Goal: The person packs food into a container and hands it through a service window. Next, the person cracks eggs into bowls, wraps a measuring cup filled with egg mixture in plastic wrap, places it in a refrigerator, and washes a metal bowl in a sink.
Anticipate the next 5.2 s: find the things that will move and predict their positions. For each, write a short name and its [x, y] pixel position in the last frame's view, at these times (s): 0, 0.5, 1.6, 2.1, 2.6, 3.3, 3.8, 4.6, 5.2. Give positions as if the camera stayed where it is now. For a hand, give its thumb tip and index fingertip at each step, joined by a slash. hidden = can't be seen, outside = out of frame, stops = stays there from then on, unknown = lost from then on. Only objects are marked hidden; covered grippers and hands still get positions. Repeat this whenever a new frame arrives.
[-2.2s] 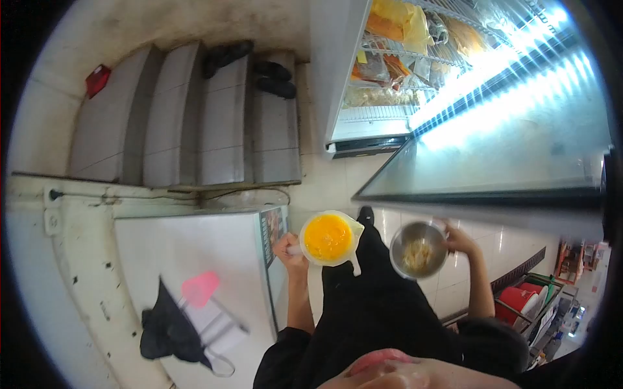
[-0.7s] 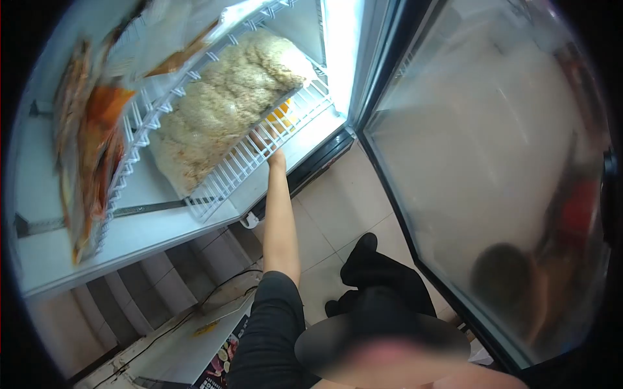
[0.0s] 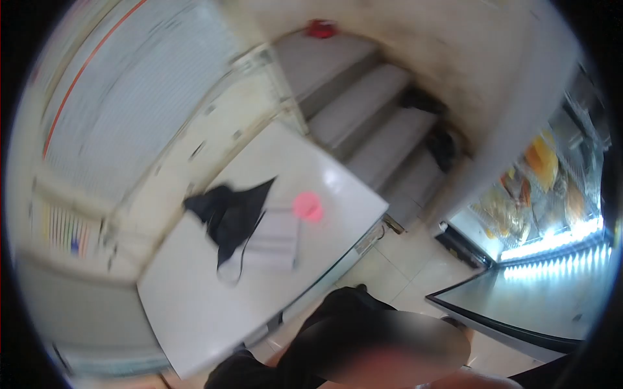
small metal bowl: [403, 335] [315, 285] outside outside [113, 377] [104, 344] [86, 297] [93, 246] [97, 206]
left hand: [336, 315]/[337, 312] outside outside outside unknown
right hand: [455, 325]/[457, 315] [322, 295]/[322, 269] outside outside [111, 375]/[109, 371] [101, 350]/[104, 348] [85, 302]/[86, 299] [90, 248]/[91, 245] [93, 209]/[94, 207]

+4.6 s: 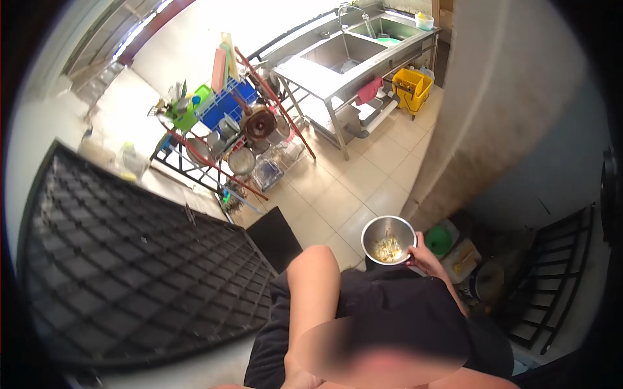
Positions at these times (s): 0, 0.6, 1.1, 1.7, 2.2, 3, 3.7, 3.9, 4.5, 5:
small metal bowl: [388, 240] [389, 89] [393, 31] [366, 25] [353, 64] [356, 64] stops
left hand: outside [285, 21]/[282, 10] outside [360, 13]/[361, 12] [348, 15]/[350, 13] [352, 43]/[357, 45] [349, 47]/[353, 50] [352, 33]/[352, 35] [350, 56]/[350, 59] [353, 53]/[352, 54]
right hand: [407, 248]/[410, 234] [397, 100]/[407, 96] [401, 37]/[404, 34] [375, 27]/[374, 25] [362, 64]/[362, 62] [351, 46]/[346, 49] [348, 41]/[347, 46] [348, 37]/[346, 41] [346, 16]/[342, 17] [346, 18]/[343, 19]

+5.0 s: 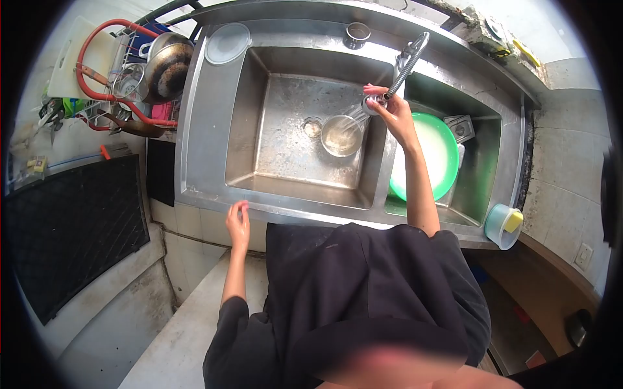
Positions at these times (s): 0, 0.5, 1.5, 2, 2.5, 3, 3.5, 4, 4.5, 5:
left hand: [244, 206]/[246, 202] [273, 281]/[284, 283] [278, 267]/[288, 264] [276, 265]/[286, 259] [278, 262]/[287, 257] stops
right hand: [371, 100]/[367, 90] [368, 102]/[368, 93] [373, 110]/[381, 89] [388, 112]/[396, 92] [391, 112]/[397, 93] [390, 112]/[396, 94] [387, 112]/[393, 96] [379, 109]/[390, 96] [381, 110]/[391, 96] [374, 111]/[390, 91]

